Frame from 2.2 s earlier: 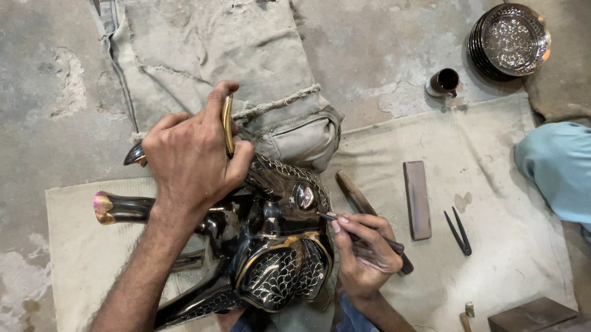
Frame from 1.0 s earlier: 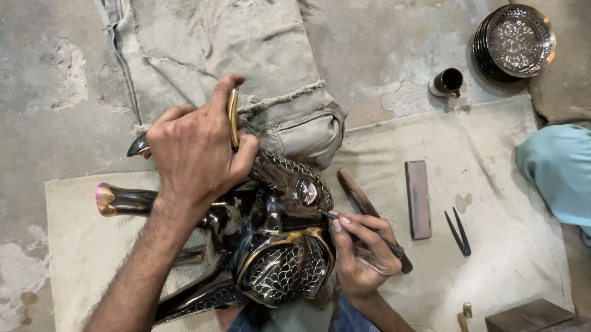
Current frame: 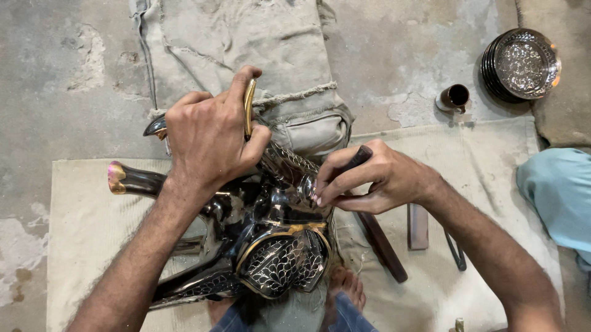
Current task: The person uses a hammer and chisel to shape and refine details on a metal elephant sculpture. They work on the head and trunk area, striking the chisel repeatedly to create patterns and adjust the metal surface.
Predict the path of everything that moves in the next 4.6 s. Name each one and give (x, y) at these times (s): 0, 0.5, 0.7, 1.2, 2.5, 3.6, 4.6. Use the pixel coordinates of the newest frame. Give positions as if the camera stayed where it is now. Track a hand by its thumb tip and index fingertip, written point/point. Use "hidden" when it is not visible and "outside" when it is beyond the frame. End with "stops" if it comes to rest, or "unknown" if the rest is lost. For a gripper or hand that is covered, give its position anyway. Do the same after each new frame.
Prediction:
right hand: (334, 206)/(323, 203) (336, 211)/(327, 210) (332, 211)/(324, 209) (333, 204)/(326, 208) (323, 178)/(327, 167) (323, 181)/(328, 173) (324, 192)/(327, 184)

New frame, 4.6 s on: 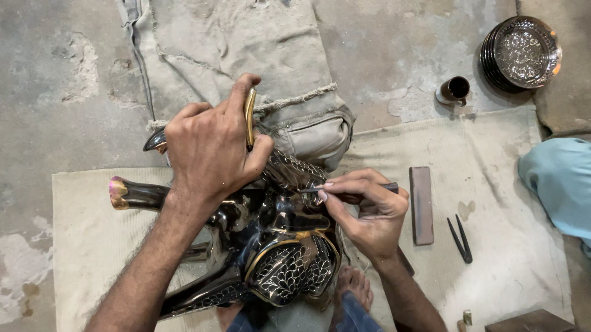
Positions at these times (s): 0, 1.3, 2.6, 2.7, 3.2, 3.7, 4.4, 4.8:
dark-handled engraving chisel: (349, 189) (347, 220) (337, 227) (340, 227) (334, 231) (353, 218) (339, 207) (338, 210)
right hand: (328, 195)/(331, 187) (321, 211)/(324, 204) (312, 220)/(316, 212) (312, 218)/(317, 211) (307, 222)/(310, 214) (324, 215)/(324, 207) (310, 213)/(309, 201) (309, 212)/(308, 203)

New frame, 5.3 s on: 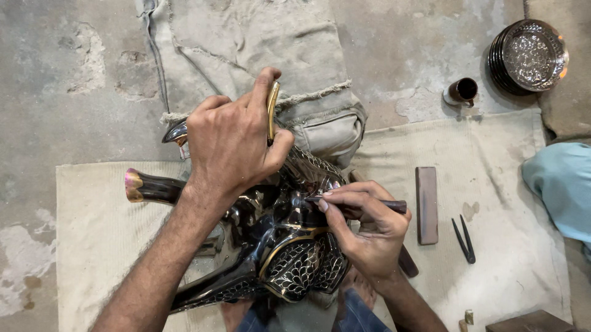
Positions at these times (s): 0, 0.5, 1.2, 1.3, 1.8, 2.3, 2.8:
dark-handled engraving chisel: (356, 202) (354, 209) (352, 218) (352, 220) (350, 221) (349, 224) (359, 209)
right hand: (326, 205)/(327, 195) (324, 213)/(325, 205) (320, 217)/(321, 212) (320, 218)/(323, 212) (318, 222)/(319, 217) (318, 222)/(318, 217) (328, 218)/(330, 214)

